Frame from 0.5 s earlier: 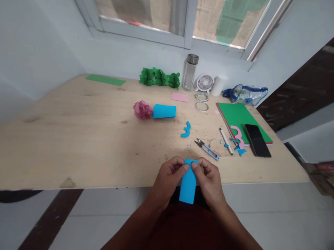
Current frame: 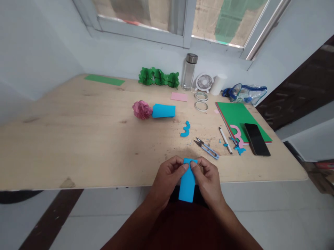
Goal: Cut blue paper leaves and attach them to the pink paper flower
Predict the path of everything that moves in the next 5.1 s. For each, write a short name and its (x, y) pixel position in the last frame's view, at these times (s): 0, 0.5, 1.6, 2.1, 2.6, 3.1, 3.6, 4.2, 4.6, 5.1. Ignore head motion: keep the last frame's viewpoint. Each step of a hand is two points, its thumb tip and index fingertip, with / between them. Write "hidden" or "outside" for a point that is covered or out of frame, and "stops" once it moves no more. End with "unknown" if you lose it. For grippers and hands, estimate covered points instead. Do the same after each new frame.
folded blue paper strip: (188, 181) (187, 180) (178, 166) (178, 166) (180, 167) (182, 168) (181, 168) (182, 170) (182, 171) (183, 172)
blue-handled thread snips: (207, 148) (207, 148) (205, 143) (191, 167) (192, 171) stops
left hand: (190, 165)/(185, 171) (191, 165)/(186, 170) (179, 154)/(173, 160) (177, 154)/(174, 158) (179, 154)/(176, 159) (181, 155)/(178, 160) (180, 155)/(177, 160) (180, 156)/(178, 161) (180, 157)/(177, 163) (181, 158)/(178, 164)
right hand: (192, 162)/(194, 173) (191, 163)/(193, 173) (208, 148)/(206, 142) (192, 167)/(189, 163) (195, 168)/(190, 167) (194, 171)/(189, 168) (194, 172)/(187, 168) (194, 172)/(188, 169) stops

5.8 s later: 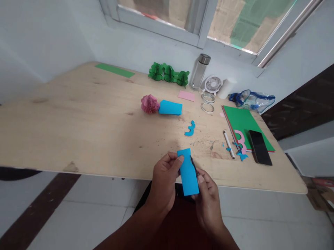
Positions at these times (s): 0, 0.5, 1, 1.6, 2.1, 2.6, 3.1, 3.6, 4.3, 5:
folded blue paper strip: (188, 172) (190, 173) (193, 176) (194, 176) stops
left hand: (185, 157)/(181, 163) (187, 158)/(183, 163) (189, 160)/(187, 165) (190, 160)/(187, 165) (191, 161)/(187, 168) (191, 160)/(188, 166) (191, 161)/(188, 165) (191, 160)/(188, 165) (193, 160)/(190, 165) (193, 160)/(190, 166)
right hand: (198, 175)/(193, 169) (198, 177)/(190, 171) (199, 175)/(192, 169) (199, 175)/(191, 170) (197, 176)/(192, 171) (200, 176)/(192, 173) (200, 175)/(193, 167) (199, 174)/(192, 166) (201, 171)/(192, 167) (202, 169)/(193, 168)

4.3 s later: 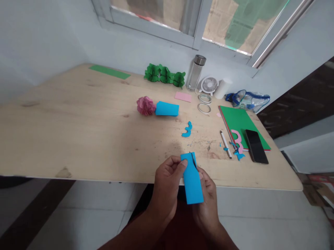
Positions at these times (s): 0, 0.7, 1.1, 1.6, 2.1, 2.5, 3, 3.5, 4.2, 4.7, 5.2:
folded blue paper strip: (192, 178) (192, 179) (191, 180) (192, 180) (191, 181) (187, 182) (189, 181) (187, 182) (174, 180) (177, 173) (174, 155)
blue-handled thread snips: (197, 170) (197, 169) (197, 170) (197, 170) (197, 171) (196, 173) (197, 172) (197, 173) (203, 160) (202, 156) (203, 151)
V-shaped blue paper offcut: hidden hidden hidden hidden hidden hidden hidden hidden hidden (193, 159) (190, 153)
left hand: (189, 161)/(187, 167) (190, 162)/(187, 168) (189, 162)/(186, 168) (187, 158)/(187, 164) (189, 164)/(185, 170) (189, 163)/(183, 170) (190, 162)/(185, 168) (189, 163)/(182, 170) (188, 164)/(182, 168) (191, 165)/(191, 165) (186, 169)/(184, 163)
right hand: (198, 172)/(189, 168) (199, 170)/(190, 170) (197, 172)/(189, 173) (198, 173)/(189, 179) (198, 173)/(190, 168) (198, 174)/(190, 180) (199, 173)/(191, 180) (198, 174)/(193, 188) (200, 164)/(197, 159) (194, 159)/(198, 167) (195, 152)/(197, 160)

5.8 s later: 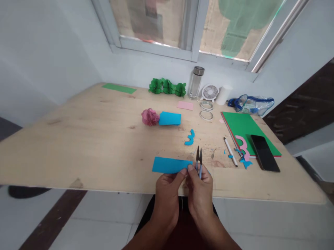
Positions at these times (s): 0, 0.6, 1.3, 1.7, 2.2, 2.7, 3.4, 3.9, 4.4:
folded blue paper strip: (169, 166) (173, 162) (166, 153) (171, 152) (172, 150) (174, 151) (177, 155) (178, 157) (182, 160)
blue-handled thread snips: (199, 162) (201, 166) (190, 178) (192, 179) (192, 175) (192, 174) (193, 175) (194, 177) (196, 178)
V-shaped blue paper offcut: (190, 165) (196, 167) (204, 171) stops
left hand: (189, 169)/(189, 164) (189, 168)/(190, 167) (178, 164)/(177, 163) (184, 165)/(183, 164) (184, 163)/(183, 163) (185, 164)/(184, 165) (186, 169)/(186, 169) (187, 172)/(187, 173) (189, 174)/(190, 175)
right hand: (190, 165)/(193, 172) (190, 167)/(193, 172) (193, 177)/(184, 185) (194, 176)/(186, 183) (195, 174)/(188, 182) (195, 175)/(188, 183) (195, 177)/(189, 186) (195, 179)/(189, 186) (197, 179)/(193, 187)

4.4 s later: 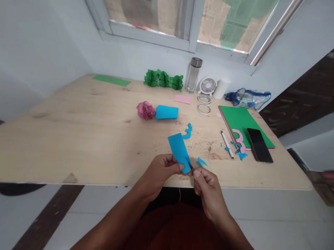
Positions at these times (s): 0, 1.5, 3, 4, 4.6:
folded blue paper strip: (180, 152) (181, 152) (188, 153) (182, 150) (186, 150)
blue-handled thread snips: (194, 169) (194, 170) (197, 159) (187, 170) (190, 168)
left hand: (187, 166)/(187, 167) (187, 166)/(188, 166) (186, 163)/(185, 167) (179, 158)/(178, 162) (183, 159)/(181, 164)
right hand: (194, 170)/(190, 178) (196, 171)/(190, 179) (188, 159)/(189, 168) (190, 170)/(183, 180) (192, 165)/(185, 175)

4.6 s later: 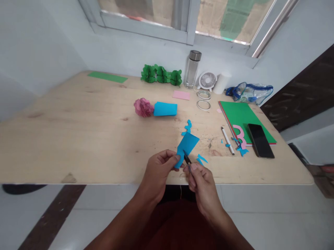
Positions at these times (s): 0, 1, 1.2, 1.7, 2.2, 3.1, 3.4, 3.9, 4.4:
folded blue paper strip: (185, 148) (187, 148) (187, 149) (189, 149) (189, 148) (189, 148) (192, 151) (194, 157) (194, 159)
left hand: (182, 157)/(180, 162) (184, 158)/(181, 163) (184, 158)/(181, 163) (185, 159)/(182, 163) (186, 158)/(184, 162) (187, 158)/(185, 164) (187, 160)/(185, 165) (187, 162)/(184, 168) (188, 165)/(186, 169)
right hand: (192, 163)/(185, 173) (193, 164)/(187, 175) (193, 164)/(187, 175) (194, 165)/(187, 176) (195, 166)/(188, 175) (195, 166)/(188, 177) (196, 166)/(190, 177) (198, 166)/(191, 176) (198, 169)/(192, 179)

